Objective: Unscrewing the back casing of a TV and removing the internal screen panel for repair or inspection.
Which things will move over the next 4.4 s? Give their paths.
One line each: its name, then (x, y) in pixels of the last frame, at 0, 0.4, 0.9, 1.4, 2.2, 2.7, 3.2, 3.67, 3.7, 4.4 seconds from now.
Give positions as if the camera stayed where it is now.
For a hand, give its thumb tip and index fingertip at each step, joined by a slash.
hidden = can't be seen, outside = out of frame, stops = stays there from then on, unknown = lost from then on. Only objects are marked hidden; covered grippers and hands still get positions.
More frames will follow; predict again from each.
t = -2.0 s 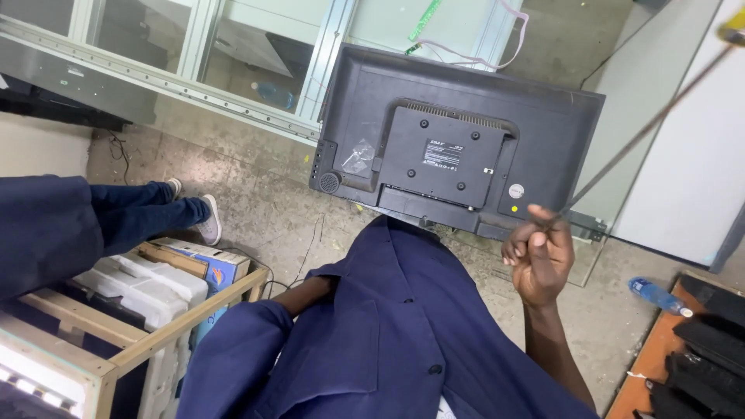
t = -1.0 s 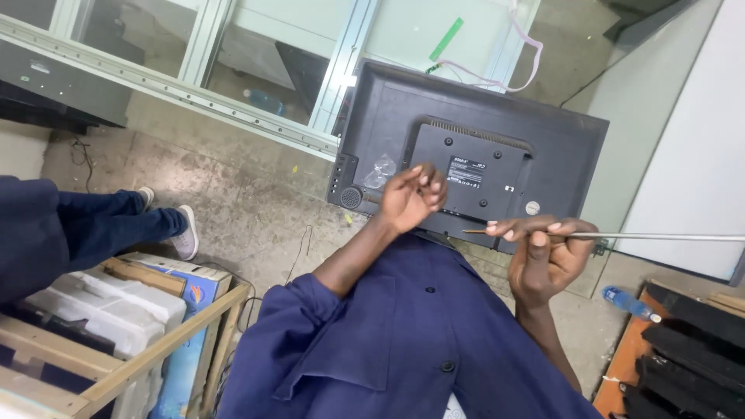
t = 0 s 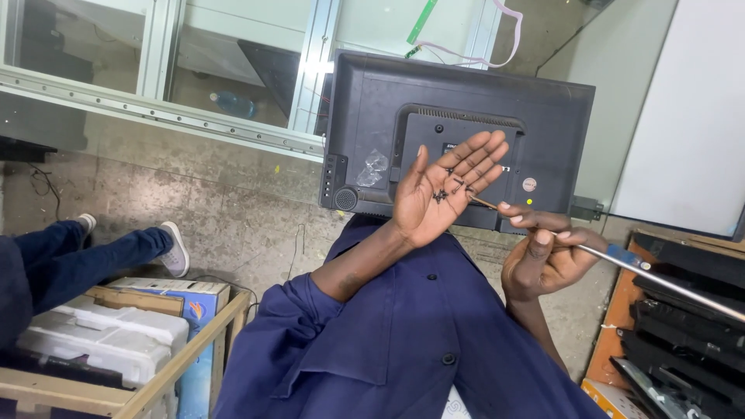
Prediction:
long screwdriver with black and yellow handle: (634, 270) (631, 271) (624, 273) (631, 272) (635, 271) (628, 267) (628, 250) (626, 209) (627, 206) (609, 112)
handful of small black screws: (445, 191) (445, 192) (443, 195) (445, 195) hidden hidden hidden (422, 195) (421, 193) hidden
left hand: (417, 146)/(485, 134) (414, 147)/(486, 135) (411, 147)/(487, 136) (413, 148)/(491, 140) (455, 194)/(477, 192) (456, 209)/(461, 205) (460, 211)/(460, 214) (438, 163)/(461, 179) (435, 160)/(459, 178) (460, 159)/(440, 178)
right hand: (551, 235)/(562, 240) (540, 233)/(549, 239) (522, 237)/(534, 242) (545, 233)/(554, 241) (542, 232)/(550, 239) (529, 231)/(537, 237) (523, 223)/(532, 232) (517, 184)/(528, 189) (519, 180)/(530, 185) (493, 109)/(495, 108)

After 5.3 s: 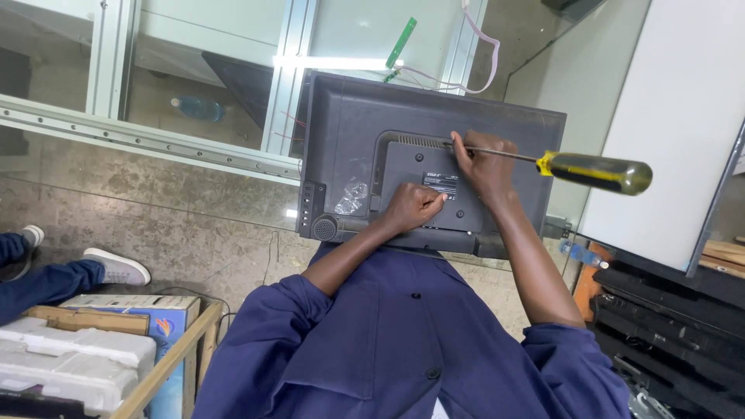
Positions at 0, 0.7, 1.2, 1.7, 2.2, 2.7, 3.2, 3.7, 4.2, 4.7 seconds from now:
long screwdriver with black and yellow handle: (541, 161) (544, 133) (525, 132) (530, 140) (604, 259) (604, 305) (610, 306) (673, 345) (649, 337) (611, 306)
handful of small black screws: hidden hidden hidden hidden (399, 212) (416, 235) hidden hidden hidden hidden
left hand: (446, 194)/(424, 210) (446, 195)/(425, 212) (445, 195)/(427, 213) (441, 198)/(419, 210) (369, 172)/(426, 154) (381, 190)/(455, 174) (425, 209)/(453, 203) (485, 237)/(492, 233) (484, 250)/(487, 247) (435, 234)/(440, 229)
right hand: (451, 133)/(468, 155) (463, 134)/(469, 135) (467, 146)/(462, 140) (467, 139)/(471, 148) (583, 243)/(596, 239) (567, 289)/(580, 285) (573, 286)/(585, 281) (626, 317)/(634, 319) (620, 319)/(624, 320) (559, 283)/(565, 282)

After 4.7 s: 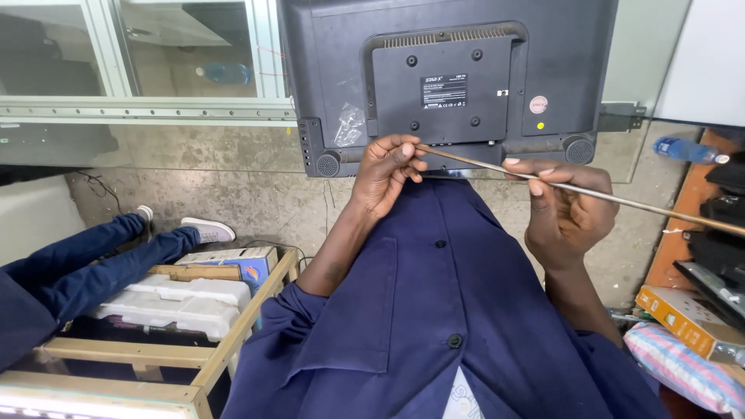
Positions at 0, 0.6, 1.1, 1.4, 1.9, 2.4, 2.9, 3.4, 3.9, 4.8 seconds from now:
black flat-screen TV: (445, 79) (445, 79) (445, 64) (440, 65) (441, 70) (434, 70) (429, 71) (408, 75) stops
long screwdriver with black and yellow handle: (611, 199) (450, 153) (408, 144) (396, 141) (368, 138) (376, 139) (372, 139) (374, 144) (418, 152) (324, 119)
left hand: (412, 148)/(419, 142) (318, 162)/(328, 176) (290, 150)/(290, 143) (289, 147)/(288, 145) (297, 151)/(291, 148) (296, 152)/(290, 148) (299, 153)/(293, 149) (278, 145)/(275, 143) (289, 140)/(299, 162) (298, 141)/(312, 137)
right hand: (539, 179)/(549, 177) (393, 148)/(404, 144) (354, 140)/(362, 134) (340, 141)/(348, 134) (311, 143)/(314, 139) (315, 140)/(318, 136) (312, 140)/(314, 137) (308, 147)/(310, 143) (339, 157)/(343, 149) (357, 180)/(345, 178)

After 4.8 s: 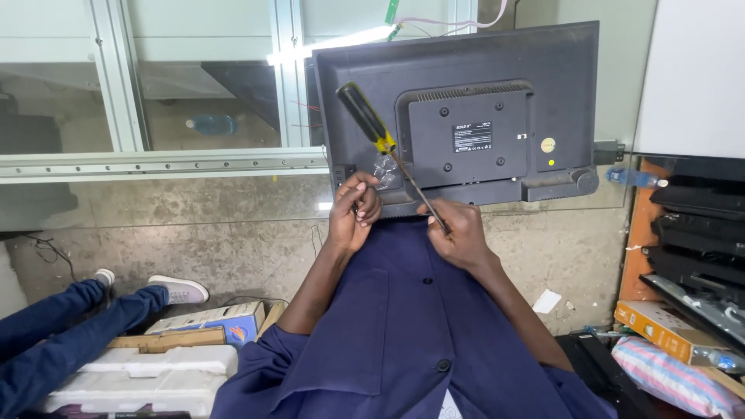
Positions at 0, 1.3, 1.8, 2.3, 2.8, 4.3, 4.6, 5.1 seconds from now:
black flat-screen TV: (460, 120) (460, 120) (460, 120) (460, 120) (460, 120) (463, 141) (465, 156) (462, 160)
long screwdriver with black and yellow handle: (398, 163) (545, 142) (342, 175) (346, 166) (228, 108) (215, 81) stops
left hand: (363, 185)/(377, 181) (343, 195)/(348, 196) (296, 186)/(339, 185) (330, 274)/(329, 274) (307, 246)/(310, 254) (341, 223)/(336, 218) (340, 230)/(332, 230) (331, 234)/(323, 230)
right hand: (434, 217)/(421, 216) (503, 190)/(502, 187) (370, 214)/(361, 205) (342, 182)/(328, 173) (232, 135)/(230, 122) (593, 211)/(601, 193) (558, 249)/(604, 218) (573, 231)/(599, 215)

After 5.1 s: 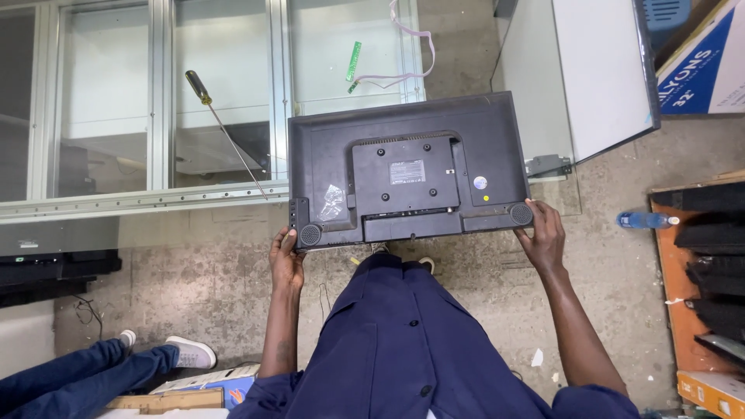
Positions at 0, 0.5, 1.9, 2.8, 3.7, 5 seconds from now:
black flat-screen TV: (407, 170) (401, 142) (400, 132) (410, 145) stops
yellowish screen diffuser sheets: hidden hidden (401, 145) (418, 155) (388, 143) (397, 142)
thin red and black wire: hidden hidden (298, 162) (293, 174) (185, 205) (185, 205)
left hand: (293, 231)/(288, 231) (206, 159)/(226, 167) (283, 61)/(292, 69) (254, 196)/(261, 194) (241, 189)/(246, 189) (273, 169)/(267, 164)
right hand: (516, 224)/(528, 200) (543, 163)/(563, 126) (520, 104)/(549, 121) (513, 107)/(521, 116) (516, 145)/(521, 142) (527, 164)/(527, 165)

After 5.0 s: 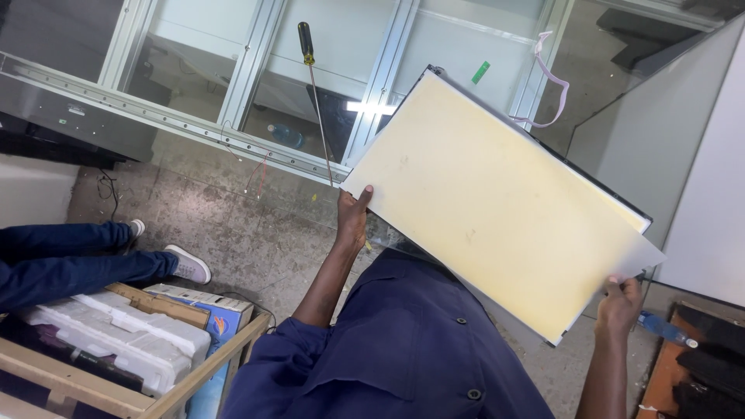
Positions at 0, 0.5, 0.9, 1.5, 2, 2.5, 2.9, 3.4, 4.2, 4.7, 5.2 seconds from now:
yellowish screen diffuser sheets: (498, 204) (496, 203) (490, 203) (459, 208) (452, 200) (500, 214) (503, 209) (505, 202) (498, 198) stops
left hand: (370, 187)/(360, 170) (370, 189)/(365, 181) (379, 193)/(365, 176) (344, 196)/(338, 188) (321, 206)/(312, 196) (376, 194)/(364, 177) (373, 198)/(370, 193) (342, 194)/(350, 201) (345, 186)/(347, 189) stops
right hand: (614, 276)/(612, 278) (621, 273)/(613, 276) (610, 271)/(620, 267) (576, 304)/(563, 298) (558, 283)/(559, 273) (580, 311)/(588, 295) (580, 308)/(593, 293) (584, 305)/(595, 288) (594, 300)/(606, 312) (593, 303)/(607, 296) (578, 297)/(597, 294)

